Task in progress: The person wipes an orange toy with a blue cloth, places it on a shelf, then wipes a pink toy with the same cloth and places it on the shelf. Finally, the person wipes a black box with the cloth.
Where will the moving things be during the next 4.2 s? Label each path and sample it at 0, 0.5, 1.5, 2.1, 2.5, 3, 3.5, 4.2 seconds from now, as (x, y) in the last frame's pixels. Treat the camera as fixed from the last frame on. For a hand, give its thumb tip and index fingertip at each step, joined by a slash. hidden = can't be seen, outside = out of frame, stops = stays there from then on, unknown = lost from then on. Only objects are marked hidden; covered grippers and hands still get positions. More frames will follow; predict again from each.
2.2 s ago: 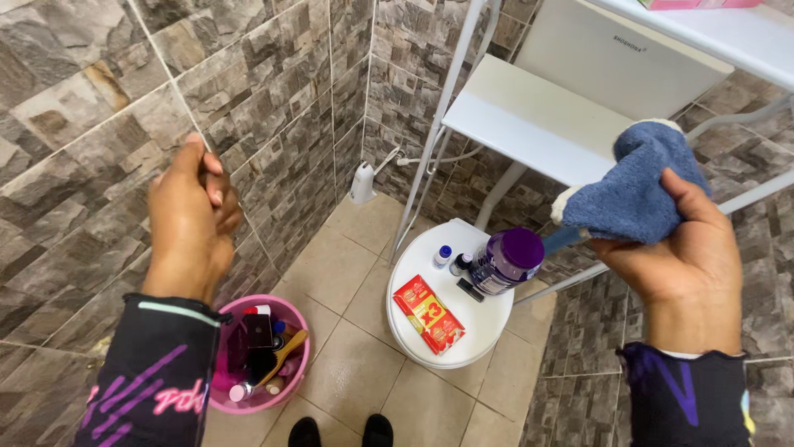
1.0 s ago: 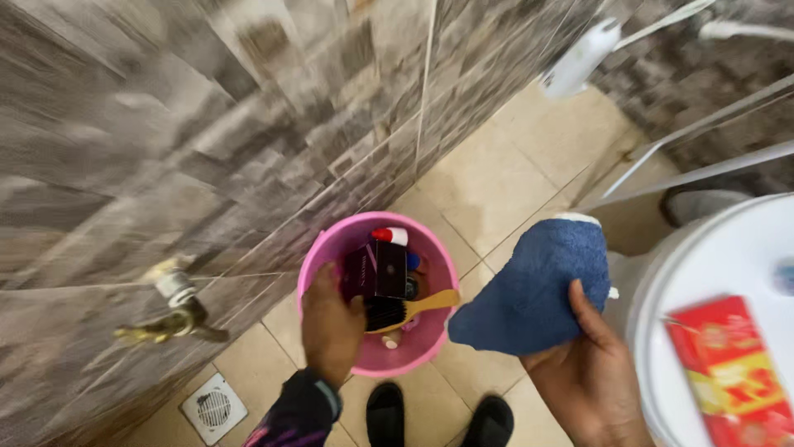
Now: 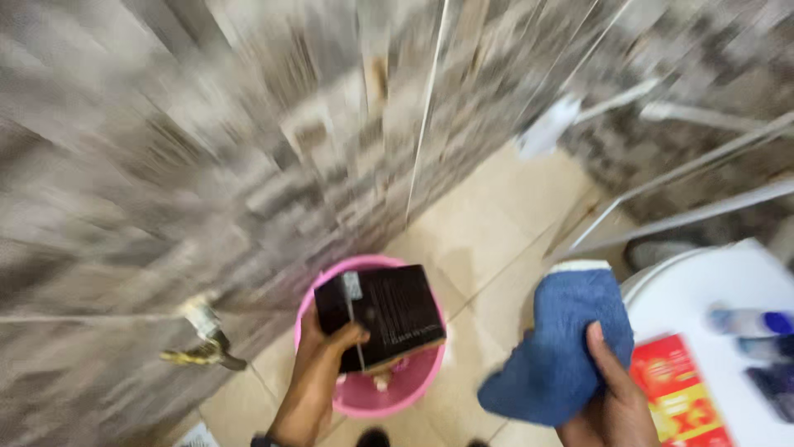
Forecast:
black perfume box: (381, 317) outside hidden hidden hidden hidden hidden hidden

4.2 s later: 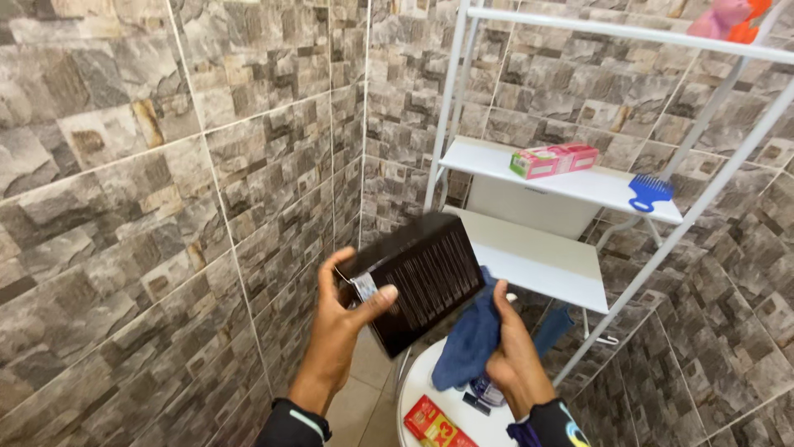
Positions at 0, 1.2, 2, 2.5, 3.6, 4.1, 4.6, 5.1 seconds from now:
blue cloth with white trim: (469, 340) (374, 311) (178, 296) outside (42, 324) (5, 402) (199, 359) (205, 295)
black perfume box: (412, 282) (388, 285) outside outside (6, 374) outside (84, 353) (113, 303)
left hand: (395, 297)/(352, 251) (382, 323)/(352, 275) outside (1, 381)/outside (56, 415)/outside outside (10, 433)/outside (30, 333)/(11, 286)
right hand: (500, 284)/(472, 292) (416, 336)/(373, 300) (170, 279)/(112, 254) (36, 358)/outside (101, 341)/(15, 315) (89, 412)/outside (183, 282)/(164, 296) (190, 257)/(178, 244)

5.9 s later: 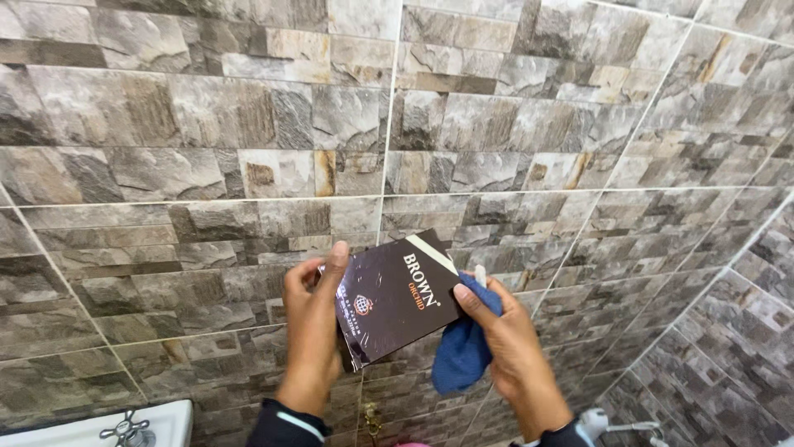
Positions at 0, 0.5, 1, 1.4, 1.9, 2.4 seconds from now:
blue cloth with white trim: (463, 345) (471, 283) (499, 280) (537, 308) (620, 368) (599, 446)
black perfume box: (397, 298) (372, 268) (444, 273) (492, 327) (539, 390) (645, 442)
left hand: (343, 254)/(339, 260) (347, 259)/(332, 255) (441, 257)/(398, 245) (486, 301)/(459, 288) (521, 351)/(502, 336) (604, 383)/(560, 368)
right hand: (462, 288)/(459, 274) (460, 255)/(470, 227) (497, 302)/(500, 278) (544, 332)/(552, 303) (620, 393)/(628, 361) outside/(599, 423)

